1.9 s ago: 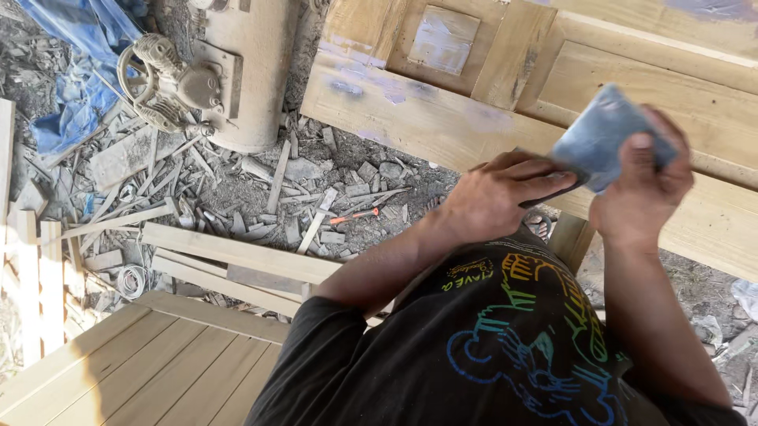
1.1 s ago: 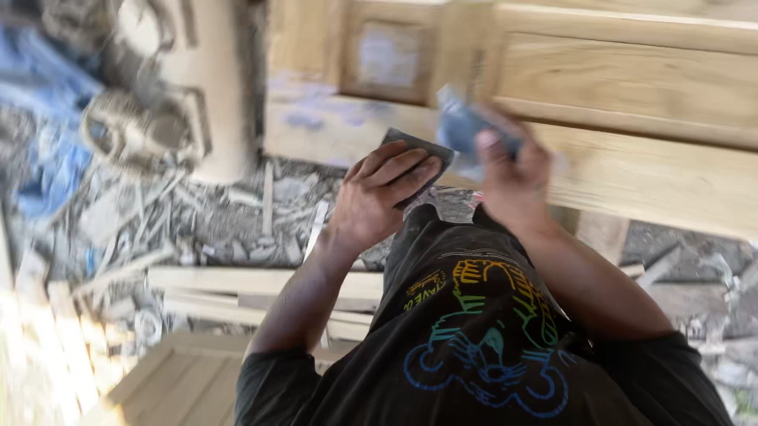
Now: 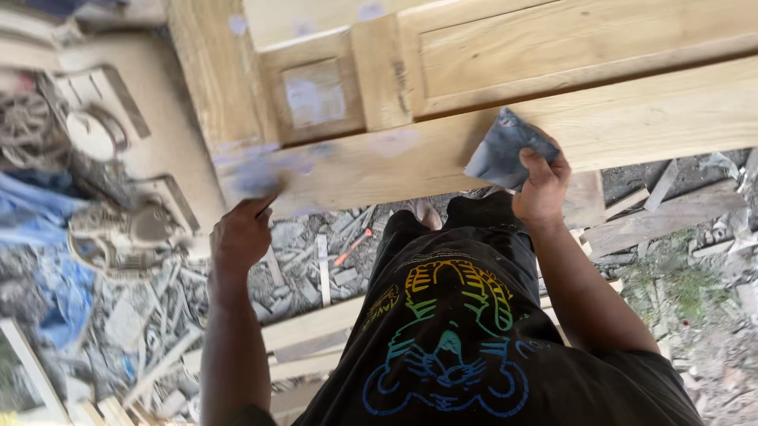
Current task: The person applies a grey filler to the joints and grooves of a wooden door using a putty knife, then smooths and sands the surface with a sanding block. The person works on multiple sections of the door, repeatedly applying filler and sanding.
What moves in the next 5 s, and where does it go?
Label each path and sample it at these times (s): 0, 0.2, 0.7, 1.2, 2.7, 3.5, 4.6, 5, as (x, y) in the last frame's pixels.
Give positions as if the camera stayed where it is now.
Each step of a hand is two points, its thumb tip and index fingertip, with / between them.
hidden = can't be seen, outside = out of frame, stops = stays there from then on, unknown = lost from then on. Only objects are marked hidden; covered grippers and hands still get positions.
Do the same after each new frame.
small grey metal putty scraper: (268, 199) (347, 165) (718, 87) (623, 119) (189, 212) outside outside outside
large dark metal putty scraper: (509, 151) (595, 142) (754, 113) (673, 89) (272, 194) (142, 24) (291, 47) (291, 56)
left hand: (273, 210)/(277, 191) (343, 178)/(351, 153) (683, 134)/(753, 102) (620, 159)/(657, 117) (212, 259)/(188, 245) (60, 4)/outside outside outside
right hand: (528, 152)/(527, 133) (609, 148)/(607, 145) outside (714, 64)/(683, 40) (279, 199)/(286, 167) (138, 36)/(167, 27) (282, 69)/(304, 78) (280, 82)/(297, 76)

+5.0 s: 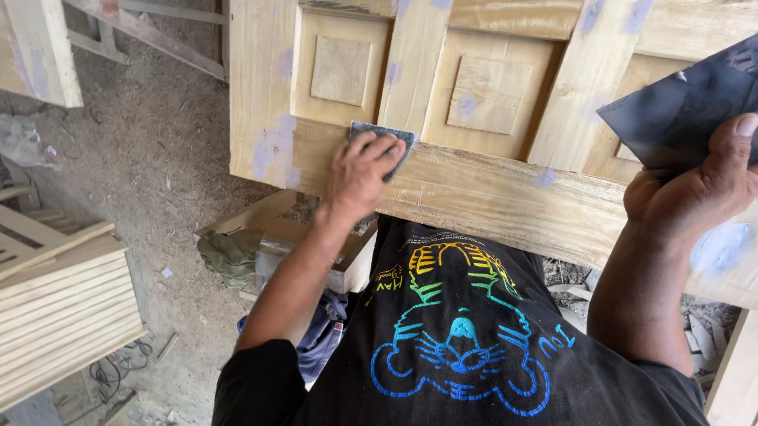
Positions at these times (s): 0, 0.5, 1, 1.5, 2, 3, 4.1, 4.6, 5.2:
small grey metal putty scraper: (383, 147) (392, 161) (544, 186) (543, 180) (524, 184) (458, 135) (558, 32) (576, 167) (248, 155)
large dark metal putty scraper: (689, 109) (730, 145) (738, 186) (738, 211) (729, 198) (591, 162) (672, 198) (594, 125) (301, 156)
left hand: (378, 173)/(397, 150) (394, 186)/(417, 155) (548, 212)/(568, 177) (540, 215)/(564, 180) (525, 208)/(544, 179) (450, 150)/(494, 133) (539, 46)/(556, 36) (543, 204)/(603, 187) (258, 172)/(253, 145)
right hand: (745, 128)/(723, 110) outside (755, 208)/outside (747, 229)/outside (742, 215)/outside (621, 161)/(616, 122) (698, 207)/(724, 183) (607, 134)/(600, 98) (317, 149)/(308, 117)

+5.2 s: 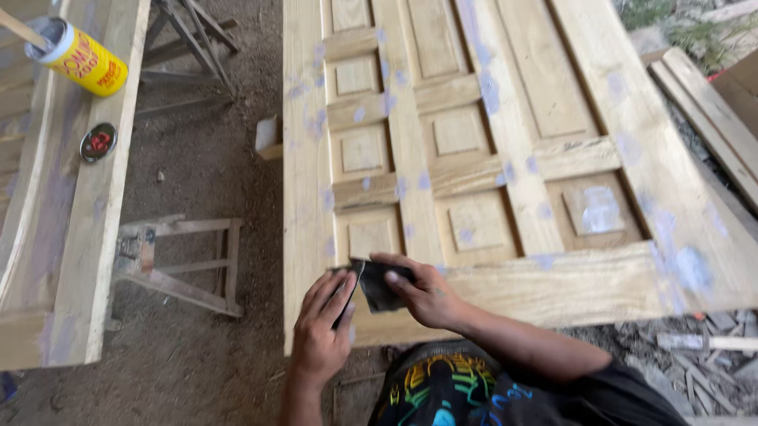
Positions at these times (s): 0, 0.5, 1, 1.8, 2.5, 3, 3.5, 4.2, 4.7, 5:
small grey metal putty scraper: (345, 291) (280, 342) (261, 295) (275, 233) (271, 242) (271, 244) (250, 202) (295, 304) (299, 314) (310, 310)
large dark metal putty scraper: (381, 284) (324, 292) (338, 278) (358, 310) (385, 322) (399, 338) (400, 352) (396, 340) stops
left hand: (350, 307)/(352, 278) (284, 380)/(282, 376) (270, 314)/(277, 289) (275, 247)/(282, 232) (264, 252)/(282, 243) (264, 260)/(281, 250) (255, 225)/(268, 207) (286, 315)/(312, 309) (298, 324)/(316, 315) (300, 327)/(323, 320)
right hand: (394, 273)/(381, 256) (337, 284)/(328, 265) (347, 269)/(340, 252) (370, 310)/(386, 301) (390, 327)/(410, 315) (400, 350)/(419, 334) (403, 359)/(422, 343) (400, 347)/(418, 333) stops

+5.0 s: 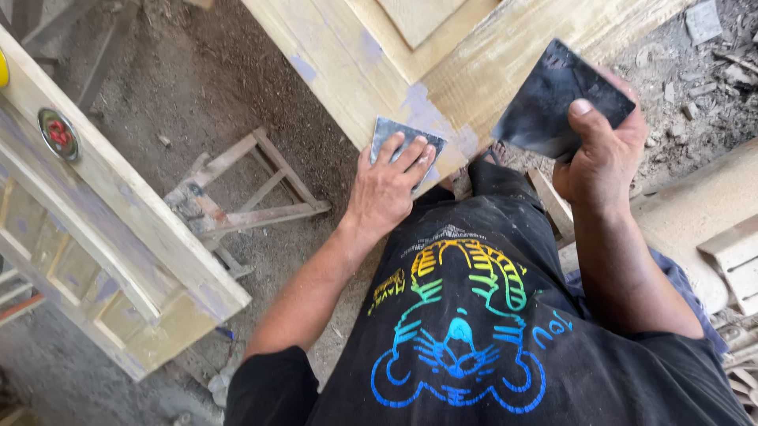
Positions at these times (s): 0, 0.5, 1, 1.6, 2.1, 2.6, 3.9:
small grey metal putty scraper: (406, 147) (386, 203) (126, 193) (52, 252) outside outside (160, 266)
large dark metal putty scraper: (561, 104) (423, 135) (217, 174) (47, 174) outside (14, 156) (157, 238)
left hand: (408, 174)/(431, 148) (407, 254)/(410, 241) (116, 222)/(152, 232) (92, 263)/(40, 248) (23, 201)/outside outside (171, 264)/(155, 251)
right hand: (578, 109)/(591, 75) (443, 128)/(425, 100) (219, 149)/(202, 127) (74, 174)/(65, 184) (3, 136)/(2, 165) (1, 155)/(11, 158) (178, 242)/(166, 249)

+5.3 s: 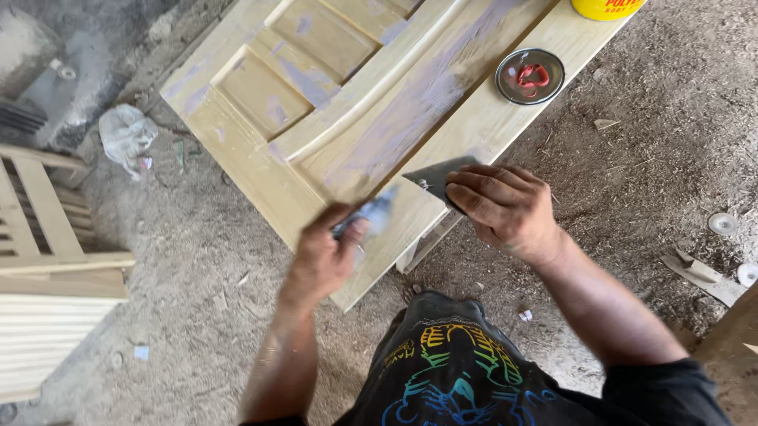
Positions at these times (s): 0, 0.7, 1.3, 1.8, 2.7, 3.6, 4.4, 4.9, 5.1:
small grey metal putty scraper: (365, 217) (335, 160) (383, 207) (397, 216) (461, 173) (627, 246) outside outside outside
large dark metal putty scraper: (444, 180) (484, 161) (467, 204) (508, 172) (502, 230) (667, 369) outside outside outside
left hand: (370, 218)/(376, 206) (321, 193)/(304, 166) (378, 249)/(374, 193) (411, 234)/(417, 204) (446, 158)/(441, 157) (558, 255)/(605, 253) outside outside outside
right hand: (457, 193)/(453, 184) (526, 156)/(522, 151) (490, 212)/(510, 190) (523, 184)/(541, 171) (527, 202)/(521, 191) (674, 391)/(723, 408) outside outside outside

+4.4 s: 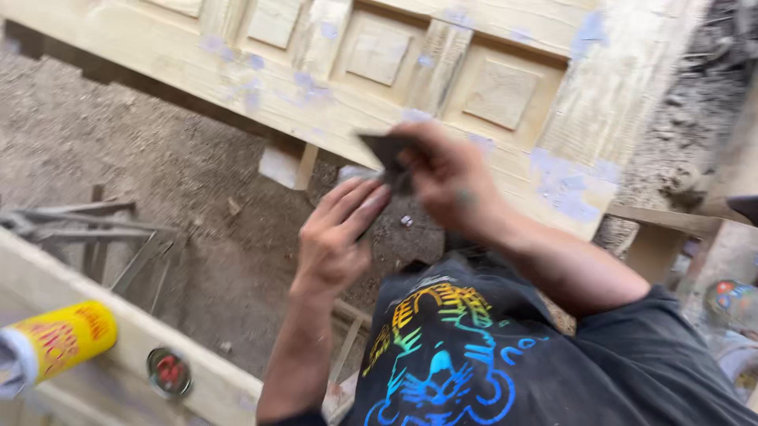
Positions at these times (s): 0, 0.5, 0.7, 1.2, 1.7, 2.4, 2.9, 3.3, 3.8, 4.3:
small grey metal putty scraper: (365, 192) (357, 137) (302, 129) (301, 100) (364, 91) (455, 79) (358, 79) (297, 88) (303, 104) (307, 107)
large dark metal putty scraper: (393, 157) (440, 76) (406, 77) (368, 101) (414, 98) (614, 33) (449, 52) (383, 0) (556, 44) hidden
left hand: (358, 218)/(378, 189) (345, 190)/(342, 152) (300, 176)/(294, 142) (296, 113)/(309, 89) (339, 129)/(344, 98) (440, 111)/(464, 83) (361, 101)/(368, 70) (283, 95)/(299, 75) (301, 119)/(314, 99) (308, 126)/(320, 102)
right hand: (406, 159)/(395, 142) (460, 93)/(482, 66) (425, 86)/(446, 62) (379, 94)/(388, 69) (444, 94)/(458, 75) (619, 53)/(654, 34) (467, 50)/(485, 25) outside (599, 51)/(576, 32) (584, 73)/(586, 55)

